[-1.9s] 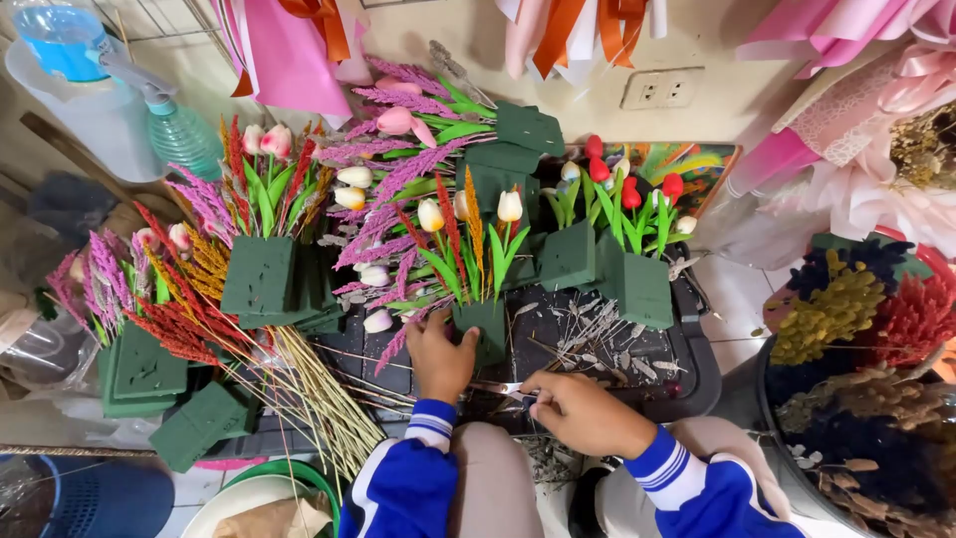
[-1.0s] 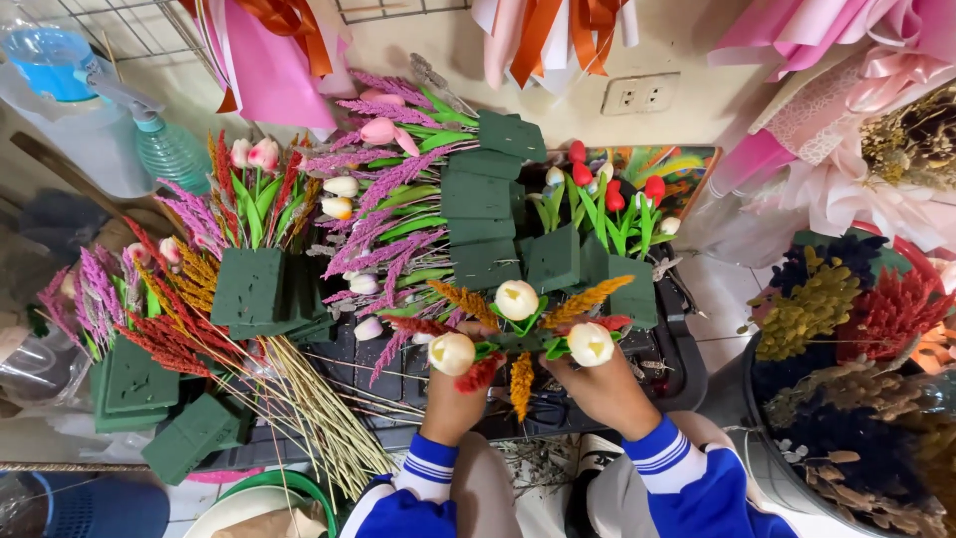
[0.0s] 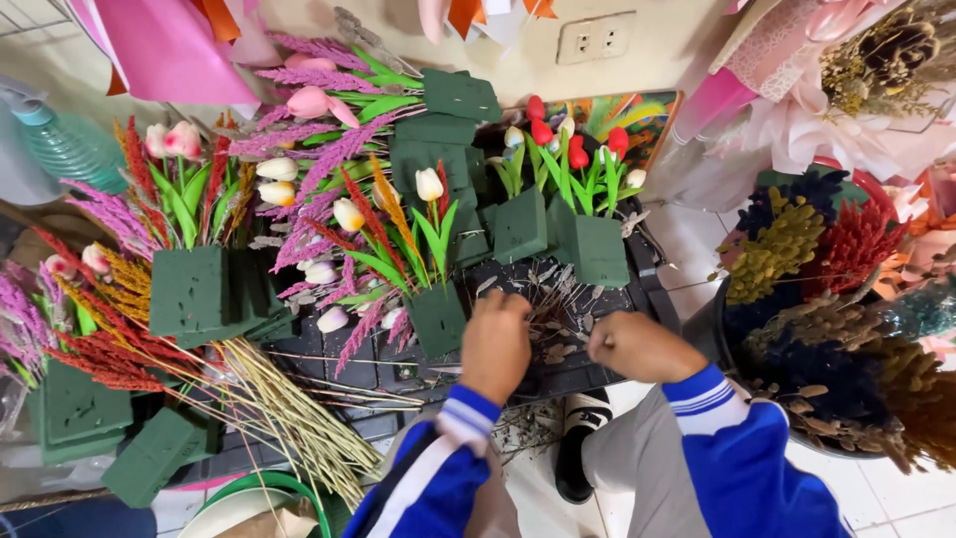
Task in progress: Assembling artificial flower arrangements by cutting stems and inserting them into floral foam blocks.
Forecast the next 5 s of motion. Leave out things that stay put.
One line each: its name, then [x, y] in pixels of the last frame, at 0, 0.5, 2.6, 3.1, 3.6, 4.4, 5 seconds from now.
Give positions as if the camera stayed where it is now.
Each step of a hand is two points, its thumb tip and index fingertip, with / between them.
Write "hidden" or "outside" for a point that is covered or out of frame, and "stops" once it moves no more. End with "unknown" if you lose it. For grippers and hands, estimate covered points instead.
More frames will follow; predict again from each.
small bunch of gray bunny-tail stems: hidden hidden hidden hidden hidden [499, 312] [484, 273]
left hand: [524, 327]/[524, 314] [515, 383]/[510, 350] unknown

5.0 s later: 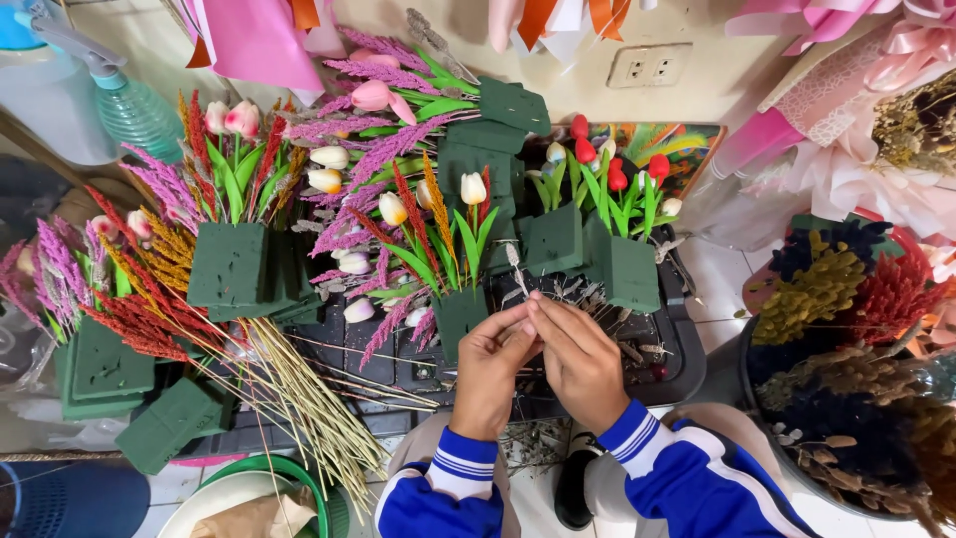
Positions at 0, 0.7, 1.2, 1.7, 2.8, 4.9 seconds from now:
dark-handled scissors: hidden hidden [521, 372] [545, 409] [563, 345] hidden
small bunch of gray bunny-tail stems: [520, 278] [510, 263] [495, 253] [472, 253] [522, 261] [548, 462]
left hand: [536, 323]/[536, 302] [515, 302]/[506, 283] [500, 296]/[484, 278] [478, 292]/[463, 282] [514, 301]/[496, 285] [516, 480]/[527, 456]
right hand: [546, 323]/[525, 306] [537, 370]/[529, 359] [543, 385]/[533, 352] [567, 441]/[564, 395] [567, 378]/[570, 346] unknown

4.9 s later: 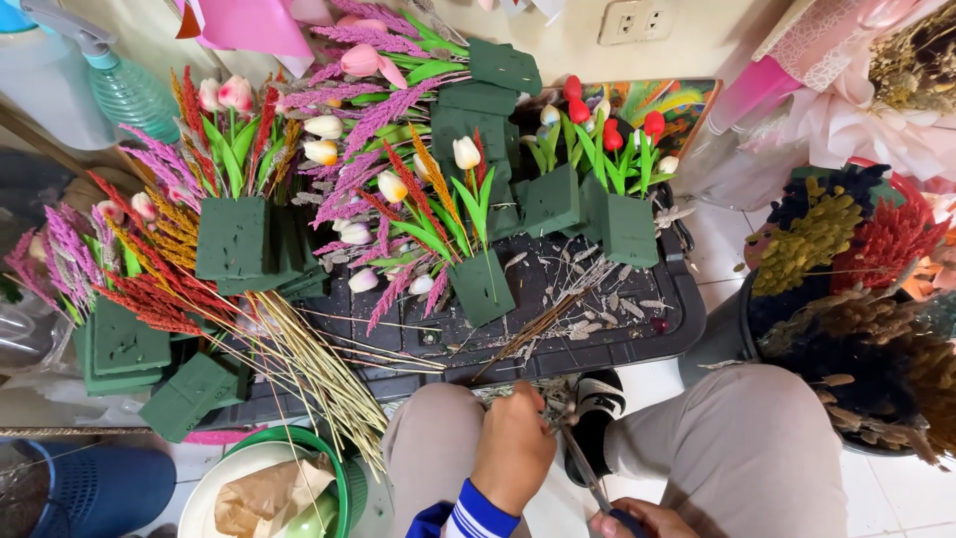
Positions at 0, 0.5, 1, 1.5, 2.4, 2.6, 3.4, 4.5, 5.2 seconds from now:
foam block arrangement with white tulips and orange and red spikes: [460, 248] [460, 248] [460, 248] [462, 248] [478, 228] [492, 226] stops
dark-handled scissors: hidden [563, 326] hidden hidden [513, 309] stops
small bunch of gray bunny-tail stems: [556, 415] [460, 265] [499, 242] [510, 236] [561, 228] [551, 235] [556, 206] [519, 198] [563, 194]
left hand: [525, 434]/[535, 411] [465, 303]/[449, 299] [492, 285]/[478, 275] [484, 290]/[444, 284] [475, 277]/[458, 265] [482, 274]/[467, 261] [484, 274]/[469, 259] [485, 274]/[470, 258] [477, 267]/[472, 238]

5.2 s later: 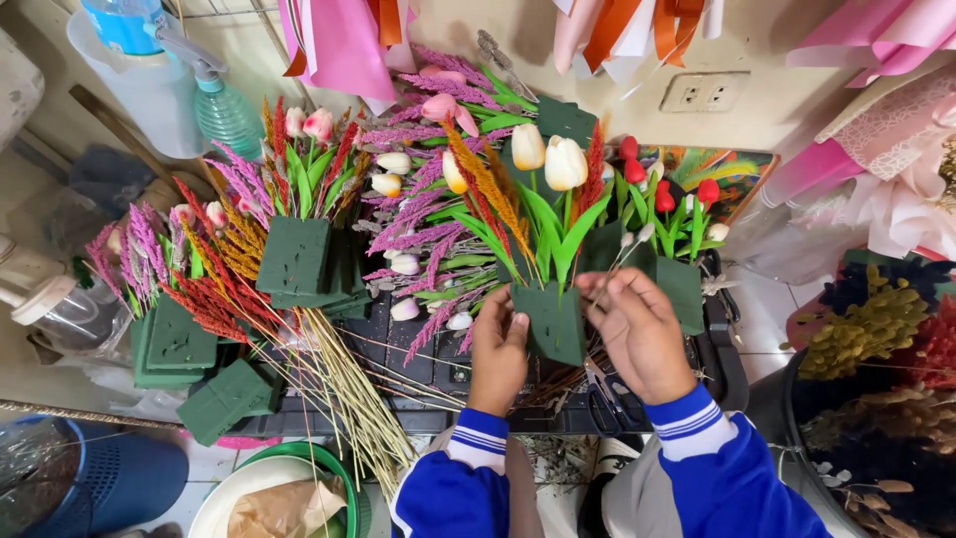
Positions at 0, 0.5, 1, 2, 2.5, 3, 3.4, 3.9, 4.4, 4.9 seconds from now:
foam block arrangement with white tulips and orange and red spikes: [544, 271] [507, 283] [530, 276] [554, 286] [557, 287] [559, 290] [561, 291] [548, 281] [479, 286] [477, 285]
small bunch of gray bunny-tail stems: [621, 256] [587, 285] [622, 266] [616, 253] hidden hidden hidden hidden hidden hidden
left hand: [522, 313]/[521, 284] [516, 312]/[507, 305] [527, 320]/[525, 301] [543, 325]/[549, 305] [544, 327]/[550, 307] [547, 329]/[551, 307] [549, 330]/[553, 308] [540, 325]/[541, 304] [469, 322]/[461, 304] [476, 323]/[464, 306]
right hand: [611, 284]/[606, 290] [568, 320]/[563, 328] [594, 295]/[585, 302] [587, 287]/[583, 295] [593, 288]/[593, 302] [588, 295]/[593, 306] [595, 296]/[596, 301] [625, 293]/[618, 284] [610, 358]/[605, 341] [625, 386]/[625, 382]

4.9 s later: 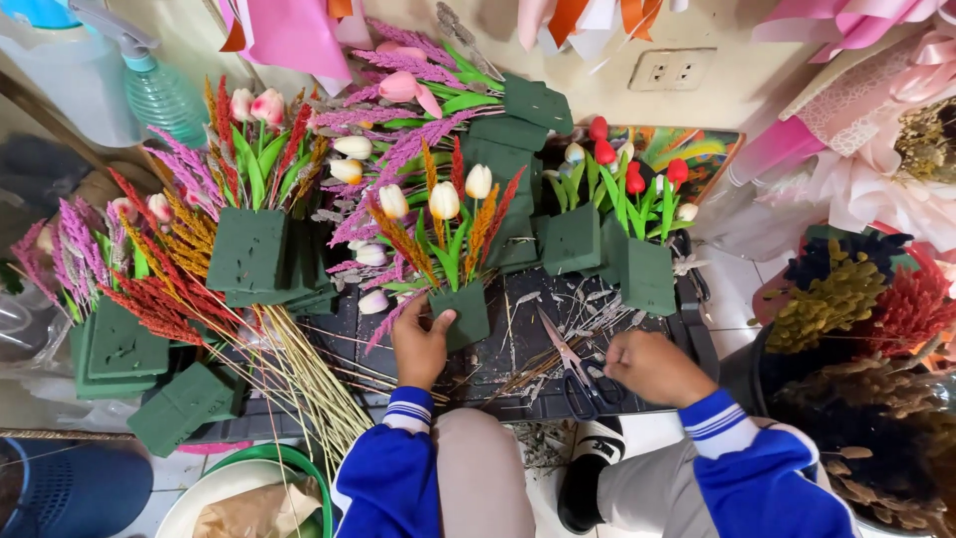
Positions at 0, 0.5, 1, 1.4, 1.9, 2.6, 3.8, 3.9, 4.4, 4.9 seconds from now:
foam block arrangement with white tulips and orange and red spikes: [451, 273] [443, 276] [445, 279] [480, 282] [483, 283] [479, 284] [490, 287] [489, 287] [463, 287] [447, 285]
gray bunny-tail stem: [515, 311] [518, 305] [528, 274] [502, 278] hidden hidden hidden hidden hidden hidden
left hand: [451, 313]/[438, 296] [441, 319]/[423, 301] [451, 322]/[432, 305] [483, 329]/[466, 308] [485, 332]/[469, 309] [483, 332]/[468, 309] [488, 336]/[476, 312] [487, 335]/[476, 311] [461, 327]/[448, 306] [444, 321]/[425, 305]
right hand: [602, 369]/[603, 366] [499, 340]/[515, 340] [519, 324]/[512, 323] [498, 299]/[493, 303] [490, 301]/[490, 309] [489, 305]/[487, 312] [492, 301]/[490, 308] [491, 304]/[488, 310] [551, 293]/[546, 296] [602, 364]/[603, 365]

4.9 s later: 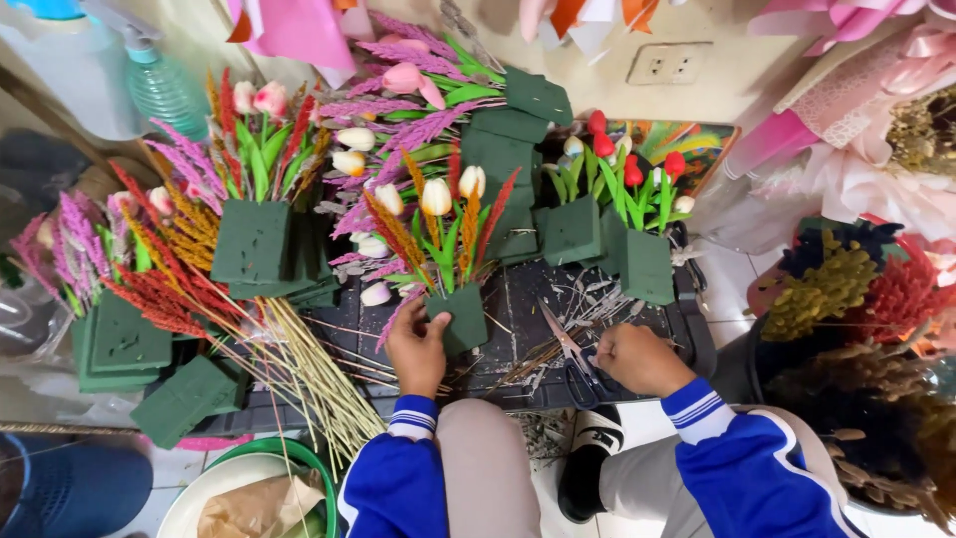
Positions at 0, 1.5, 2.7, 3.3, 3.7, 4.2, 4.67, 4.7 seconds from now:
gray bunny-tail stem: hidden hidden hidden hidden [535, 305] [531, 297] [556, 335] [555, 335]
left hand: [444, 315]/[425, 298] [442, 322]/[421, 319] [443, 330]/[426, 328] [529, 346]/[518, 321] [546, 329]/[561, 348] [523, 325]/[542, 329] [556, 348]/[561, 357] [557, 349]/[559, 346]
right hand: [601, 355]/[602, 356] [629, 355]/[631, 343] [598, 342]/[595, 336] [619, 339]/[619, 339] [601, 315]/[612, 296] [560, 375]/[564, 373] [566, 331]/[553, 327] [566, 330]/[553, 327]

